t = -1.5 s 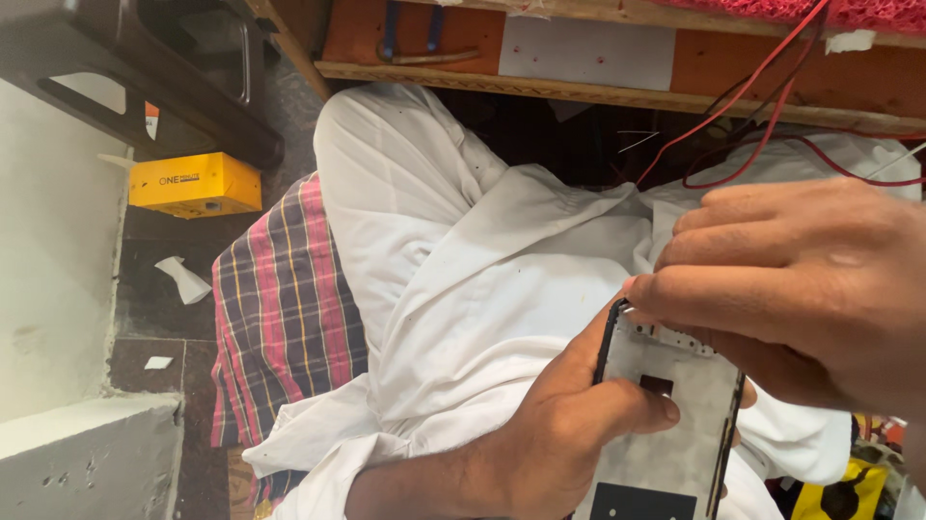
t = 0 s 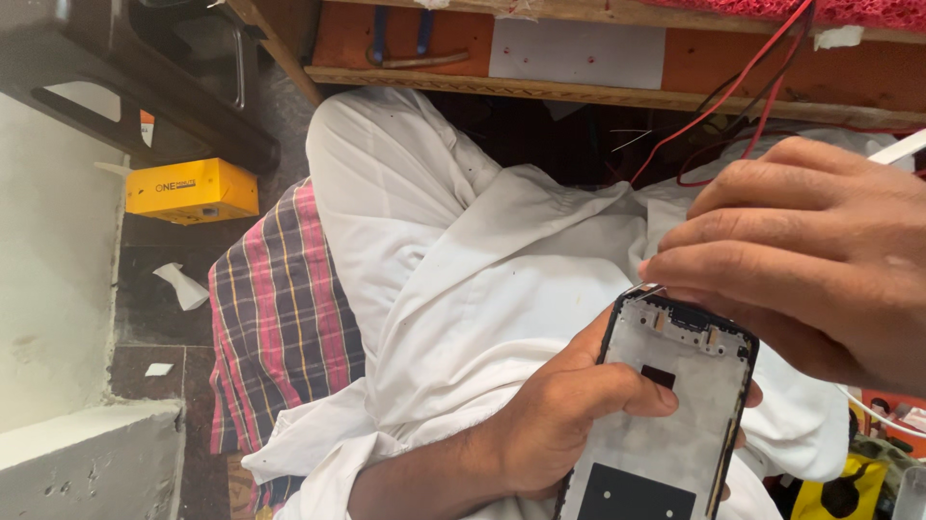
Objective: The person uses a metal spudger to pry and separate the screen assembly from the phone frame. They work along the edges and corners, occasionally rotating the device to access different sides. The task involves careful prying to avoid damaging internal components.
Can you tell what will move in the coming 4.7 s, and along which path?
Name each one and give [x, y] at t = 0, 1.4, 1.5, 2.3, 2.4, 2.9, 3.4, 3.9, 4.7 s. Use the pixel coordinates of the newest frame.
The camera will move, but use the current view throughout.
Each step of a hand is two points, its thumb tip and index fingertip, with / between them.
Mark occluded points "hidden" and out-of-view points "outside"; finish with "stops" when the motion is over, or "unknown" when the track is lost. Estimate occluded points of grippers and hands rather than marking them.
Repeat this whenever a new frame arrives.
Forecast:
metal tweezers: [774, 214] [751, 197] [757, 197] [728, 260] [728, 260] [723, 267] [725, 266] [731, 266] [787, 206]
left hand: [654, 400]/[705, 336] [669, 389]/[723, 316] [672, 391]/[726, 318] [668, 391]/[718, 322] [670, 391]/[717, 327] [668, 390]/[714, 323] [661, 397]/[710, 314] [657, 400]/[713, 318] [657, 403]/[718, 341]
right hand: [688, 309]/[653, 265] [682, 292]/[663, 253] [685, 290]/[665, 256] [696, 293]/[666, 273] [701, 288]/[665, 267] [700, 298]/[644, 277] [699, 286]/[673, 261] [700, 284]/[682, 257] [695, 299]/[673, 258]

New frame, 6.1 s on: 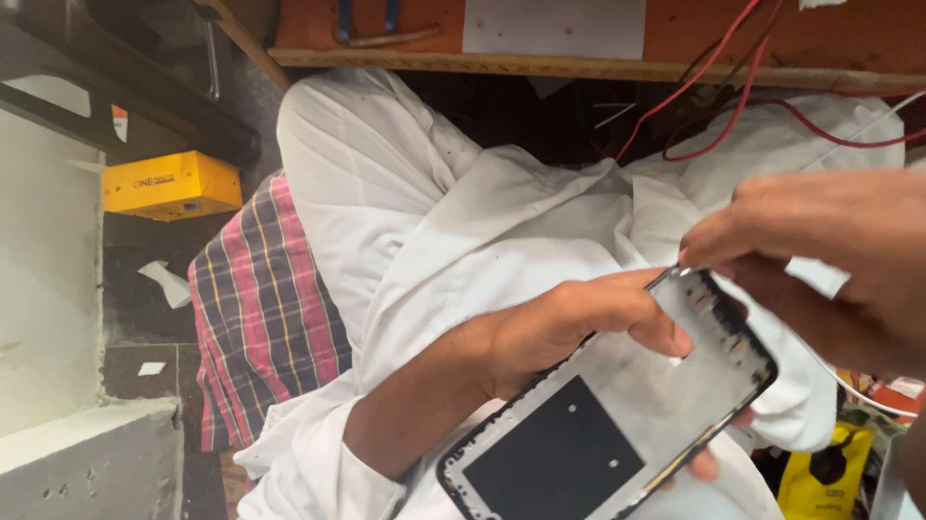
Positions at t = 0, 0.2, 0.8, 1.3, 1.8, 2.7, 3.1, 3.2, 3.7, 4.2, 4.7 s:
black and silver phone frame: [608, 412] [603, 440] [486, 274] [405, 220] [399, 212] [394, 230] [395, 248] [392, 260] [387, 284] [356, 286] [327, 284]
metal tweezers: [731, 267] [751, 301] [648, 319] [618, 353] [661, 388] [647, 373] [643, 376] [643, 378] [618, 378] [589, 381] [554, 378]
left hand: [642, 344]/[699, 371] [676, 359]/[709, 414] [355, 297]/[492, 174] [295, 273]/[450, 161] [276, 276]/[443, 155] [299, 365]/[407, 152] [339, 408]/[403, 171] [324, 424]/[397, 165] [317, 439]/[391, 191] [292, 436]/[391, 181] [246, 425]/[361, 182]
right hand: [717, 270]/[689, 253] [734, 338]/[703, 314] [661, 268]/[672, 248] [624, 292]/[604, 284] [624, 304]/[597, 303] [608, 290]/[583, 294] [604, 292]/[580, 292] [608, 293]/[581, 294] [584, 292]/[564, 294] [563, 303]/[547, 296] [532, 296]/[520, 284]

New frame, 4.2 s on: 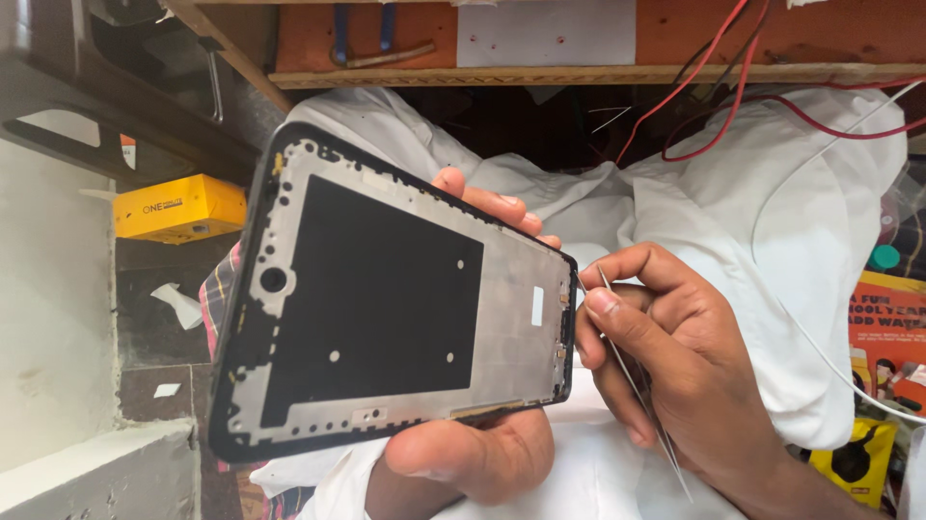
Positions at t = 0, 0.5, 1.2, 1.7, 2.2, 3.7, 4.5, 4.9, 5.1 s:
black and silver phone frame: [412, 298] [381, 297] [313, 305] [186, 210] outside outside hidden hidden hidden
metal tweezers: [642, 381] [605, 380] [549, 376] [449, 292] [329, 297] [120, 259] outside outside outside
left hand: [375, 461]/[431, 187] [321, 450]/[400, 190] [262, 448]/[317, 214] [133, 381]/[183, 187] outside/[26, 112] outside unknown
right hand: [608, 302]/[589, 296] [575, 297]/[560, 286] [517, 300]/[509, 287] [421, 236]/[421, 231] [305, 234]/[312, 227] [114, 251]/[79, 209] outside outside outside

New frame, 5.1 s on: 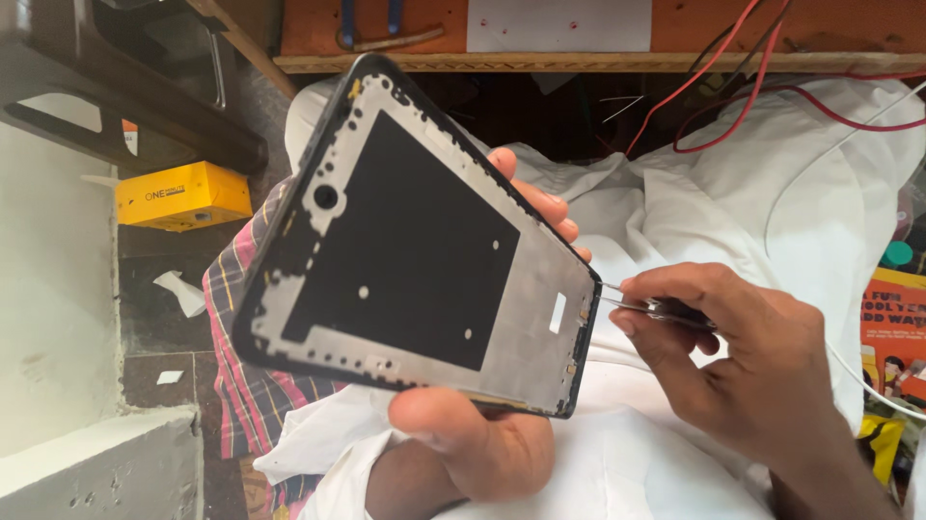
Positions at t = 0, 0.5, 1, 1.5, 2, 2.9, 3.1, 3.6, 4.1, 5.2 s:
black and silver phone frame: [440, 260] [383, 217] [345, 194] [319, 159] [294, 111] hidden hidden hidden hidden hidden
metal tweezers: [683, 316] [692, 315] [699, 303] [704, 291] [727, 280] outside outside hidden hidden hidden
left hand: [396, 426]/[443, 181] [252, 341]/[397, 125] [181, 333]/[382, 107] [113, 316]/[377, 74] [3, 251]/[319, 18] unknown
right hand: [623, 313]/[640, 286] [631, 299]/[614, 251] [638, 289]/[617, 247] [639, 278]/[617, 234] [647, 257]/[627, 200] [565, 27]/outside outside outside unknown

